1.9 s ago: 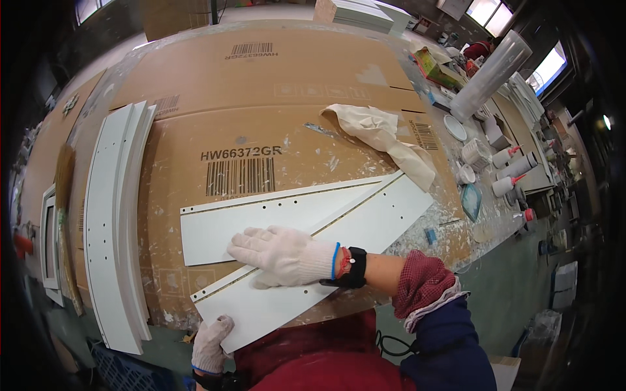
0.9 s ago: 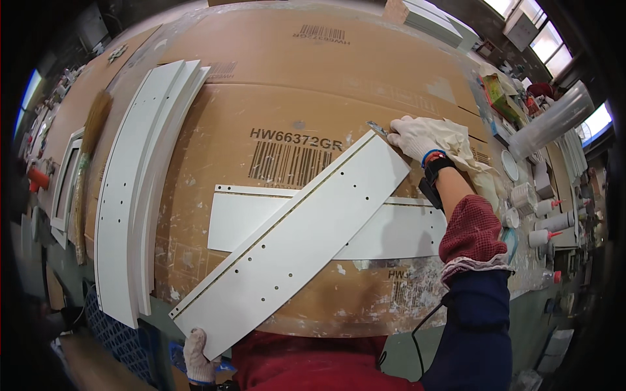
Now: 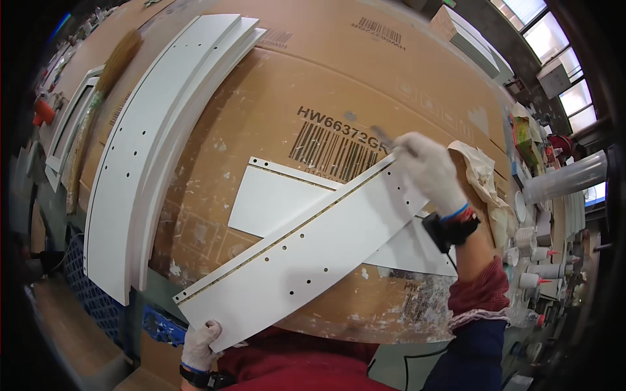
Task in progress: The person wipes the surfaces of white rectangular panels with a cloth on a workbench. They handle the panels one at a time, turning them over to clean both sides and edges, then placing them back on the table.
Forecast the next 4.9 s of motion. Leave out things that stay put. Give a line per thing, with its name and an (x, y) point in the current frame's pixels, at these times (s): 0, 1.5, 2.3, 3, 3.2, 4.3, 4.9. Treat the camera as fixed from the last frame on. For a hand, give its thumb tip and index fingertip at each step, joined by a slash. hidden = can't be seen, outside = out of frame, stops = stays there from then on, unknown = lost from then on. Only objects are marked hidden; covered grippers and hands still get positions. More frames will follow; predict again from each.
white grooved panel with holes: (318, 249) (334, 243) (323, 239) (322, 235) (319, 234) (320, 231) (321, 227)
small metal scraper blade: (385, 140) (464, 149) (446, 178) (459, 169) (453, 169) (457, 166) (460, 168)
left hand: (215, 322)/(225, 315) (216, 323)/(223, 314) (208, 323)/(216, 315) (201, 316)/(213, 312) (197, 314)/(209, 312) (206, 317)/(211, 309) (207, 316)/(212, 308)
right hand: (404, 154)/(402, 151) (460, 157)/(464, 158) (449, 190)/(452, 188) (457, 177)/(463, 175) (452, 180)/(457, 179) (456, 175)/(460, 176) (457, 175)/(461, 176)

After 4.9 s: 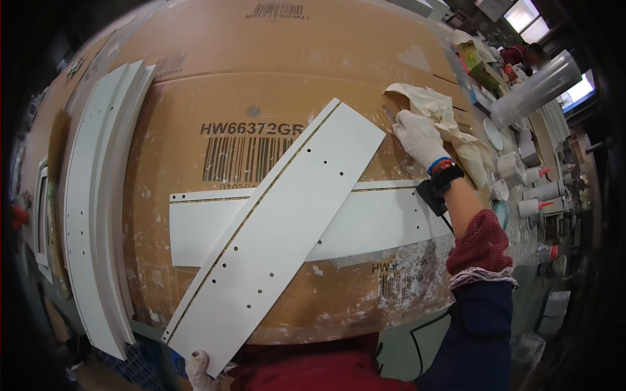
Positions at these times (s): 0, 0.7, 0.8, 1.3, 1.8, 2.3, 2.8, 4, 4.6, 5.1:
small metal scraper blade: (392, 118) (388, 154) (387, 153) (386, 145) (397, 155) (396, 158) (397, 158) (388, 139) (392, 133) (387, 136)
left hand: (198, 352)/(202, 342) (199, 353)/(207, 348) (198, 353)/(207, 347) (197, 351)/(210, 349) (194, 350)/(214, 351) (195, 352)/(206, 346) (192, 352)/(199, 344) stops
right hand: (393, 126)/(398, 126) (398, 159)/(406, 156) (396, 159)/(400, 152) (391, 153)/(391, 148) (399, 153)/(397, 155) (398, 153)/(394, 154) (398, 153)/(396, 153) (392, 145)/(387, 134) (400, 138)/(394, 130) (392, 140)/(384, 132)

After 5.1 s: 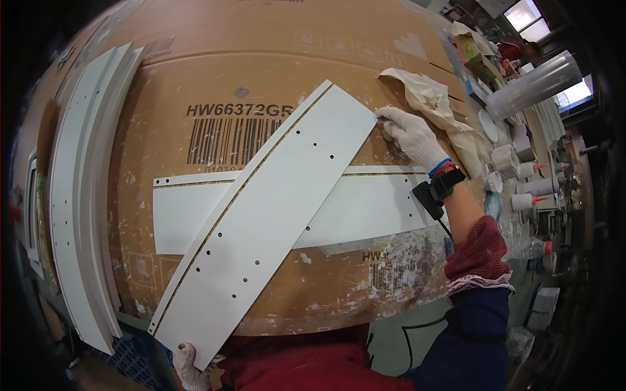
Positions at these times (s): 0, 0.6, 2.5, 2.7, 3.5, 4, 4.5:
white grooved panel with holes: (256, 219) (255, 219) (258, 218) (254, 213) (248, 240) (237, 257) (253, 247)
small metal scraper blade: (382, 120) (383, 123) (368, 122) (297, 225) (272, 216) (253, 202) hidden
left hand: (179, 342)/(189, 337) (185, 341)/(202, 343) (182, 343)/(191, 337) (188, 343)/(197, 333) (239, 343)/(238, 313) (216, 322)/(234, 297) (258, 331)/(250, 302)
right hand: (388, 124)/(380, 117) (389, 129)/(381, 120) (374, 127)/(374, 121) (320, 228)/(315, 224) (282, 223)/(280, 214) (260, 222)/(260, 207) (200, 277)/(196, 267)

